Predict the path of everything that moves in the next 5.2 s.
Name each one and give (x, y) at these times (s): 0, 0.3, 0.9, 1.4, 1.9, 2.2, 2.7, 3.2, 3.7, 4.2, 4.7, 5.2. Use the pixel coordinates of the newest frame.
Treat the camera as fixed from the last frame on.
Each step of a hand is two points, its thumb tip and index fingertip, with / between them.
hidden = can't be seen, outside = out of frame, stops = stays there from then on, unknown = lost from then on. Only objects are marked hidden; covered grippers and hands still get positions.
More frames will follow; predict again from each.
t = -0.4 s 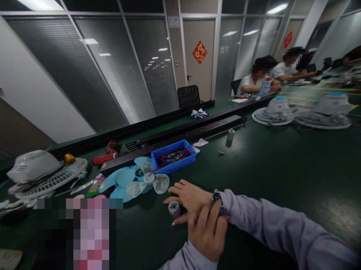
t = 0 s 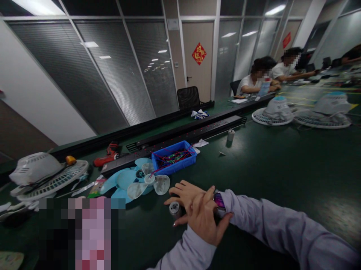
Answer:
left hand: (229, 211)/(217, 203) (230, 211)/(221, 213) (231, 217)/(234, 216) (235, 220)/(238, 218) (237, 224)/(240, 218) (237, 221)/(239, 220) (238, 219)/(240, 217) (233, 215)/(237, 218) (233, 215)/(236, 218) (232, 227)/(234, 226) (172, 213)/(171, 203) (162, 209)/(163, 204)
right hand: (176, 228)/(167, 204) (175, 230)/(166, 204) (175, 228)/(166, 204) (174, 228)/(166, 204) (174, 228)/(166, 203) (174, 228)/(166, 203) (174, 228)/(166, 203) (175, 229)/(167, 203) (175, 228)/(166, 204) (175, 230)/(167, 205) (174, 218)/(174, 209) (173, 224)/(174, 205)

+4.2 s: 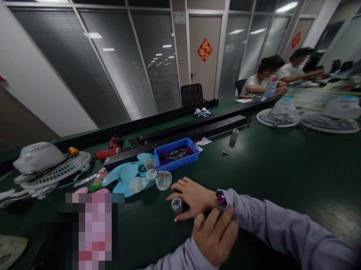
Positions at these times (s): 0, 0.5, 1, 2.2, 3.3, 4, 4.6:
left hand: (236, 226)/(237, 226) (174, 208)/(174, 199) (164, 204)/(165, 199) (165, 212)/(165, 212) (176, 203)/(178, 202) (177, 205)/(180, 202) (177, 206)/(180, 202)
right hand: (177, 225)/(169, 200) (176, 214)/(175, 205) (174, 219)/(176, 201) (179, 219)/(175, 206) (178, 216)/(180, 207) stops

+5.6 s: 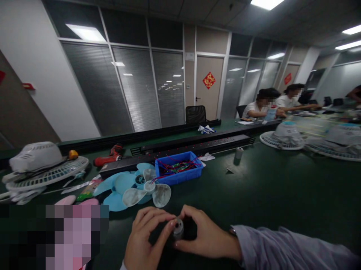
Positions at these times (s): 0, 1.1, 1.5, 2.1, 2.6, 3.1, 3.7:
left hand: (171, 226)/(172, 218) (174, 222)/(175, 217) (173, 222)/(176, 218) (175, 223)/(178, 219) (177, 225)/(179, 217) (169, 221)/(172, 217) (167, 229)/(167, 226)
right hand: (177, 249)/(181, 227) (179, 243)/(183, 228) (179, 243)/(183, 228) (180, 241)/(183, 227) (180, 242)/(183, 228) (178, 246)/(183, 228) (178, 248)/(182, 227)

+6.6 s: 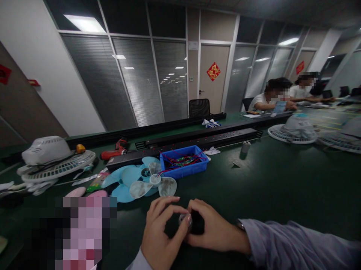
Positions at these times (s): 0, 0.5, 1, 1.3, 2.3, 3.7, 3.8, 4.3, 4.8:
left hand: (185, 216)/(185, 210) (181, 213)/(182, 213) (175, 225)/(173, 217) (173, 222)/(172, 218) (184, 218)/(188, 216) (181, 223)/(188, 211) (182, 221)/(188, 215) (184, 217)/(188, 217) (173, 213)/(175, 211)

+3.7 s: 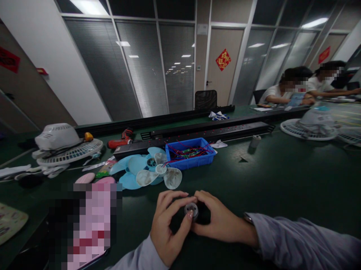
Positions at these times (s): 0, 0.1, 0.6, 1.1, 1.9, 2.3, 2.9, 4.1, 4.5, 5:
small silver cylindrical motor: (191, 212) (192, 212) (192, 212) (191, 213) (191, 206) (190, 204) (190, 202) (191, 208) (192, 207) (188, 204)
left hand: (188, 212)/(195, 202) (188, 211)/(194, 205) (190, 207)/(194, 207) (179, 203)/(180, 200) (181, 214)/(182, 200) (175, 210)/(174, 196) (190, 207)/(190, 191) (193, 214)/(192, 199) (194, 215)/(194, 198) (189, 211)/(188, 196)
right hand: (192, 226)/(194, 212) (192, 224)/(194, 212) (190, 228)/(195, 213) (191, 229)/(193, 213) (191, 218)/(189, 205) (195, 218)/(194, 202) (188, 227)/(189, 227) (194, 208)/(185, 198) (191, 205)/(187, 202) (203, 212)/(198, 207)

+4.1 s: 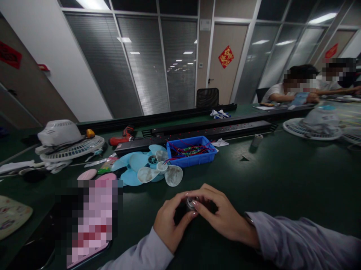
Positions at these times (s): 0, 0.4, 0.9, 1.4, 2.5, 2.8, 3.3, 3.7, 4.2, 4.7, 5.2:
right hand: (195, 205)/(186, 195) (191, 202)/(188, 199) (203, 209)/(199, 204) (203, 192)/(199, 189) (194, 195)/(191, 192) (203, 199)/(199, 197) (205, 209)/(201, 204) (195, 193)/(191, 191) (194, 195)/(187, 193) (191, 199)/(188, 196) (197, 186)/(195, 188)

